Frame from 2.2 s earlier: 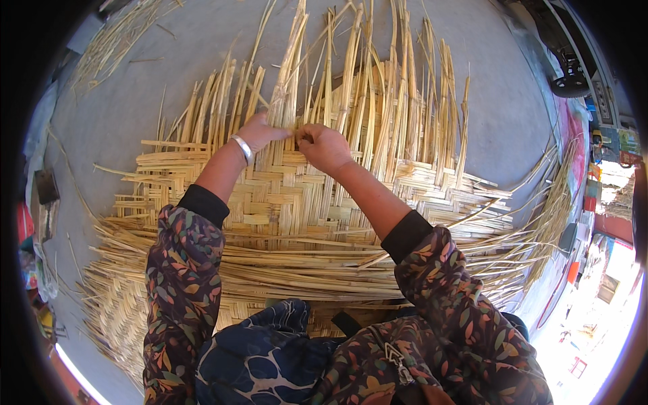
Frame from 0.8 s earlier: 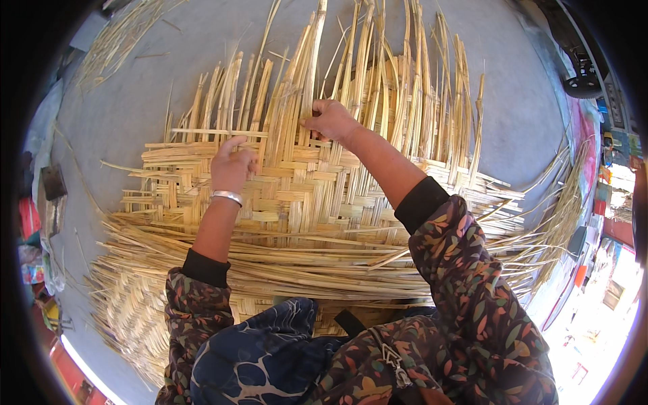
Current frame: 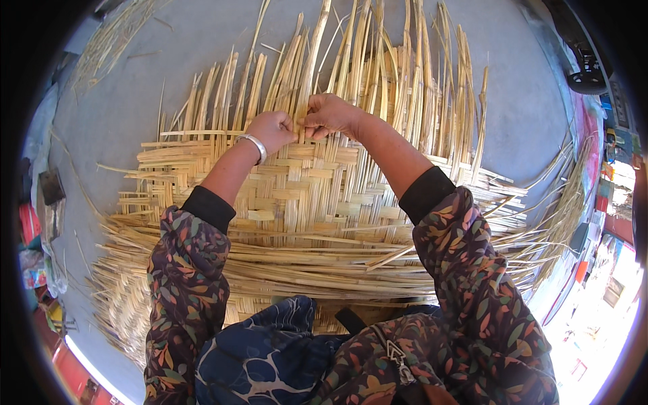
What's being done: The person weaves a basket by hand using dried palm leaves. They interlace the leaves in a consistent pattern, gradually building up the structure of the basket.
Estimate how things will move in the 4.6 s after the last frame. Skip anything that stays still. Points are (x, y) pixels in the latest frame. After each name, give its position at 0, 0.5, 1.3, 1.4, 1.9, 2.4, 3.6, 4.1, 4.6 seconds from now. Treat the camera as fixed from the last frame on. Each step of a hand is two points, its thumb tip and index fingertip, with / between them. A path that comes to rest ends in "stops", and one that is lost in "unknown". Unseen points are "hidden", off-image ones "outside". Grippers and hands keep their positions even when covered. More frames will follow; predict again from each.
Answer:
thin dried palm leaf strip: (233, 133) (233, 133) (233, 133) (233, 133) (233, 133) (233, 133) (233, 133) (240, 142) (219, 143)
bunch of dried palm leaf strips: (307, 81) (310, 76) (311, 74) (309, 75) (313, 70) (312, 65) (301, 73) (294, 81) (294, 81)
left hand: (295, 137)/(288, 133) (301, 138)/(290, 132) (305, 125)/(287, 131) (306, 122)/(290, 130) (309, 109)/(300, 110) (310, 109)/(298, 110) (298, 99)/(296, 100) (265, 133)/(252, 136) (220, 141)/(213, 144)
right hand: (300, 122)/(304, 121) (300, 121)/(307, 121) (297, 105)/(312, 105) (298, 103)/(313, 103) (305, 91)/(313, 91) (300, 91)/(313, 91) (316, 120)/(317, 121) (323, 158)/(312, 148) (262, 144)/(260, 139)

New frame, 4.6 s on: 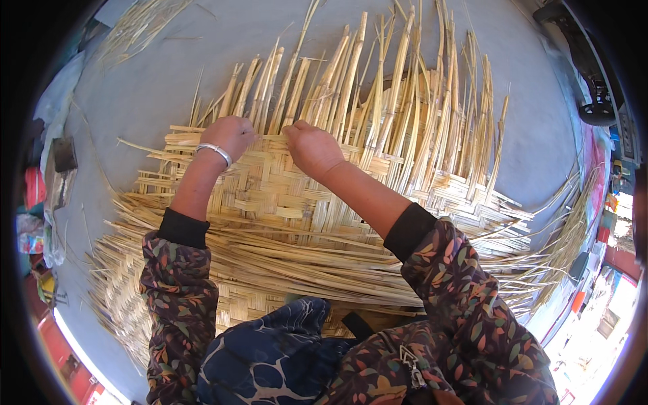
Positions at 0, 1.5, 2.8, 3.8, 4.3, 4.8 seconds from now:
thin dried palm leaf strip: (259, 137) (267, 101) (287, 100) (249, 121) (249, 135) (253, 129)
left hand: (254, 137)/(246, 138) (257, 128)/(250, 128) (282, 130)/(265, 125) (254, 122)/(252, 115) (245, 138)/(245, 127) (248, 152)/(245, 131)
right hand: (295, 145)/(293, 141) (287, 133)/(292, 132) (289, 129)/(295, 130) (292, 136)/(290, 133) (297, 161)/(289, 147) (431, 227)/(416, 215)

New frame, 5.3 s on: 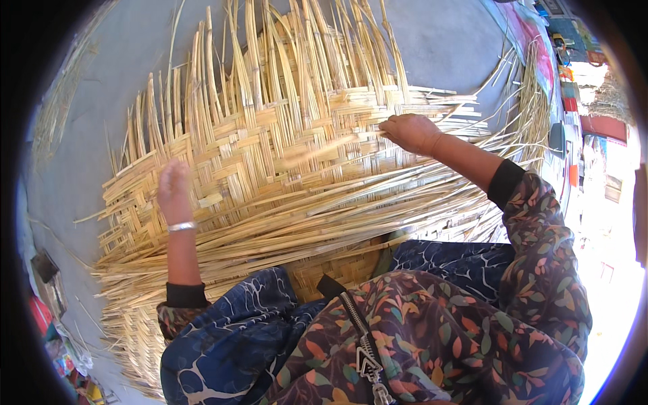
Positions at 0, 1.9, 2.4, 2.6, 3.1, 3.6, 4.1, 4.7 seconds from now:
long wide dried palm leaf strip: (370, 134) (283, 148) (304, 118) (308, 97) (343, 78) (337, 66) (323, 58) (311, 65)
left hand: (186, 165)/(176, 157) (199, 161)/(206, 151) (183, 124)/(189, 118) (188, 90)/(194, 85) (304, 63)/(288, 68) (319, 62)/(295, 59) (296, 31)/(303, 37) (232, 24)/(234, 27)
right hand: (388, 135)/(390, 132) (274, 148)/(283, 147) (332, 121)/(337, 125) (342, 105)/(338, 104) (351, 89)/(347, 87) (335, 76)/(330, 76) (328, 82)/(325, 67) (328, 86)/(323, 87)

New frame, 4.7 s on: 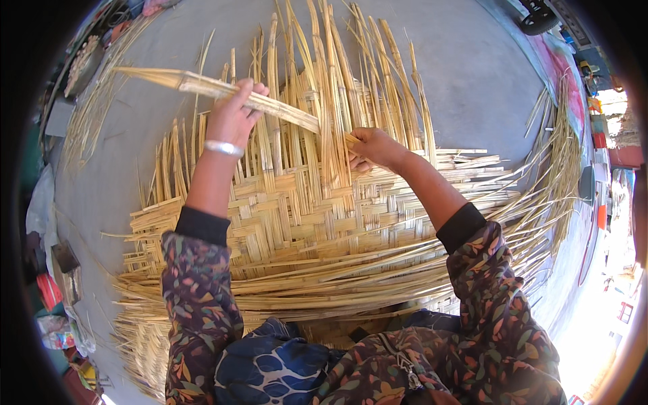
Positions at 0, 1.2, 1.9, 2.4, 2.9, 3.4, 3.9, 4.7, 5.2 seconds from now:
long wide dried palm leaf strip: (329, 132) (291, 158) (305, 157) (315, 147) (318, 147) (321, 144) (309, 154) (305, 159) (272, 164)
left hand: (248, 83)/(252, 85) (217, 166)/(222, 161) (226, 133)/(242, 135) (288, 146)/(283, 146) (296, 148)/(290, 146) (293, 143)/(292, 142) (276, 139)/(280, 128) (228, 167)/(220, 155) (197, 179)/(197, 173)
right hand: (349, 148)/(345, 149) (346, 156)/(339, 145) (304, 165)/(310, 155) (310, 152)/(316, 152) (309, 151)/(318, 152) (312, 150)/(325, 155) (306, 158)/(304, 153) (320, 177)/(309, 163) (259, 175)/(265, 165)

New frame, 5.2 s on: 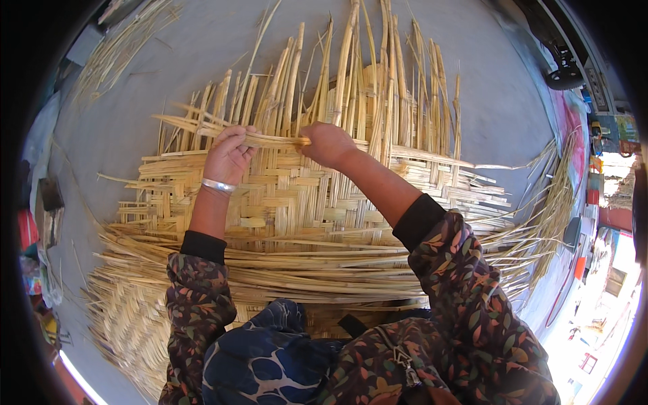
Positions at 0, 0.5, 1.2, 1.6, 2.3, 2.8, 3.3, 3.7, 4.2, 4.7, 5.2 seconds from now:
long wide dried palm leaf strip: (319, 143) (318, 137) (321, 139) (326, 137) (313, 139) (310, 136) (311, 145) (289, 145) (273, 141) stops
left hand: (237, 137)/(240, 130) (282, 118)/(274, 111) (297, 132)/(284, 120) (295, 130)/(285, 122) (235, 108)/(239, 105) (244, 124)/(245, 121) (240, 139)/(240, 138) (212, 145)/(218, 142) (216, 134)/(221, 119) (230, 125)/(227, 123) (237, 126)/(236, 125)
right hand: (300, 150)/(307, 143) (307, 138)/(313, 138) (311, 139)/(317, 140) (313, 136)/(316, 138) (303, 141)/(305, 141) (306, 140)/(309, 136) (311, 146)/(307, 138) (282, 155)/(274, 145) (255, 144)/(260, 143) (257, 139)/(266, 136) (260, 139)/(262, 138)

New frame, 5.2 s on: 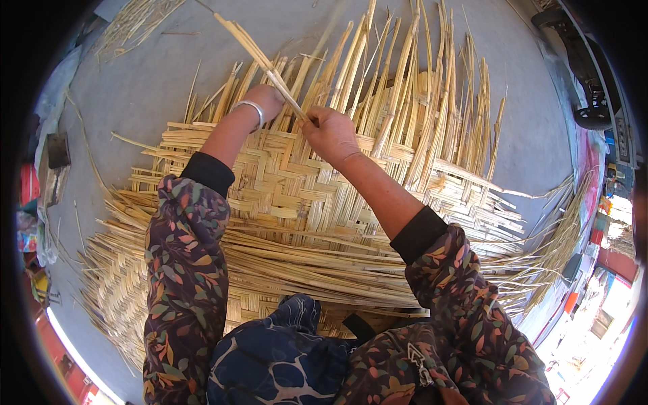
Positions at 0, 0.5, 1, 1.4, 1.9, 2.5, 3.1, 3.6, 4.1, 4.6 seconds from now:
long wide dried palm leaf strip: (320, 132) (323, 134) (322, 134) (324, 131) (319, 131) (323, 131) (318, 135) (331, 137) (381, 145) (434, 160)
left hand: (278, 105)/(277, 103) (290, 114)/(280, 106) (294, 114)/(289, 110) (297, 111)/(291, 109) (283, 98)/(287, 91) (257, 116)/(256, 111) (256, 114)/(252, 102) (265, 120)/(247, 116) (316, 157)/(312, 127) (347, 158)/(349, 139)
right hand: (306, 124)/(308, 123) (308, 124)/(312, 124) (310, 123)/(313, 123) (313, 122)/(318, 121) (301, 128)/(303, 126) (311, 127)/(310, 119) (312, 151)/(308, 127) (311, 157)/(310, 134) (394, 196)/(382, 183) (492, 193)/(488, 189)

